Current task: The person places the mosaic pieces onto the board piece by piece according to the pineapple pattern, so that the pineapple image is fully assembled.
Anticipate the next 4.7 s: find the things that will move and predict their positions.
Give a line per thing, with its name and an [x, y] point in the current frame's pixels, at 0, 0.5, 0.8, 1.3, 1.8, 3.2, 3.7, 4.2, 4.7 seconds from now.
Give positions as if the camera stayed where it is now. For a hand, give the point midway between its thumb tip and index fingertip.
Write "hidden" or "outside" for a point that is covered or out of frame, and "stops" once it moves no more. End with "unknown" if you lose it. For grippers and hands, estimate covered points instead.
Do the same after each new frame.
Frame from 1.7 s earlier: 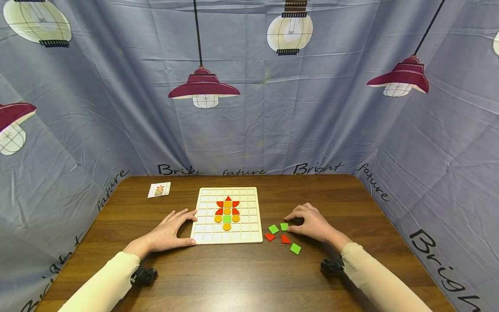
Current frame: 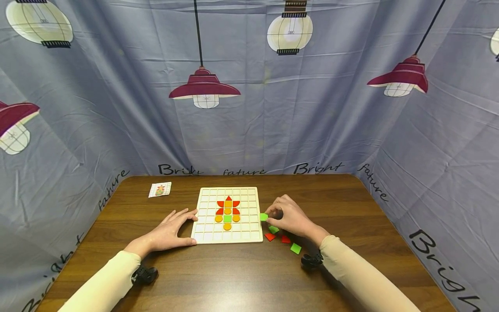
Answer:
green square mosaic piece: [264, 217] [240, 226] stops
right hand: [271, 219] [247, 227] [245, 227] [244, 228] [246, 225] [280, 228] stops

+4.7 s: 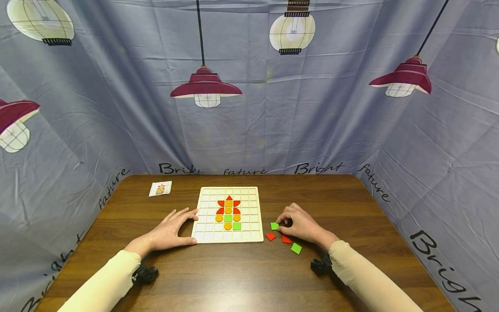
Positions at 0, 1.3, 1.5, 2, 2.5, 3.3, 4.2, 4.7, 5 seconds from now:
green square mosaic piece: [274, 226] [220, 225] stops
right hand: [282, 227] [227, 227] [227, 227] [226, 227] [243, 214] [280, 225] [289, 239] [291, 237] [291, 235]

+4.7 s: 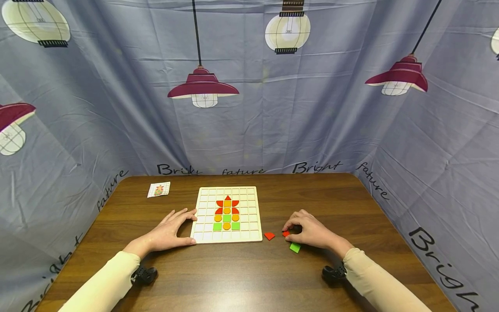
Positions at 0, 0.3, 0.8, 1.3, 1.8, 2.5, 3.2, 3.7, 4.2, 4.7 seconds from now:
red quarter-circle mosaic piece: [286, 233] [288, 230] [285, 229] [286, 231] [285, 231] [233, 229] [216, 234] stops
right hand: [289, 236] [289, 234] [289, 233] [293, 233] [292, 233] [241, 231] [223, 238] [224, 236] [255, 215] [282, 229]

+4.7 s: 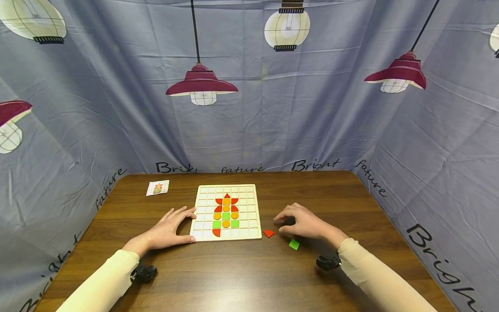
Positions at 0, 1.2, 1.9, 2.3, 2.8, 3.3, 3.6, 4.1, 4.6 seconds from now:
green square mosaic piece: [294, 244] [290, 241] [289, 241] [288, 239] [262, 231] [227, 232] stops
right hand: [281, 227] [296, 243] [297, 243] [296, 242] [270, 233] [236, 233] [235, 234] [234, 233] [245, 222]

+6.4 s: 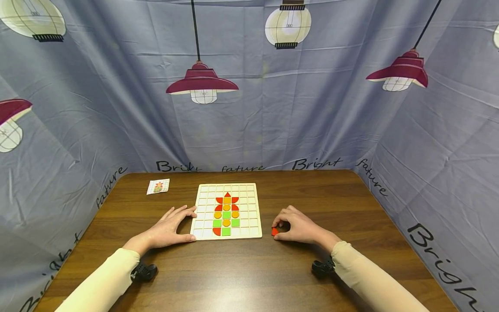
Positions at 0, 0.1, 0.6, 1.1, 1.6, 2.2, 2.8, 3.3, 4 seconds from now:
red quarter-circle mosaic piece: [274, 231] [275, 231] [276, 233] [274, 234] [271, 229] [242, 230] [238, 231] [236, 231] hidden
right hand: [279, 234] [279, 234] [280, 235] [279, 237] [274, 232] [248, 232] [244, 234] [243, 233] unknown

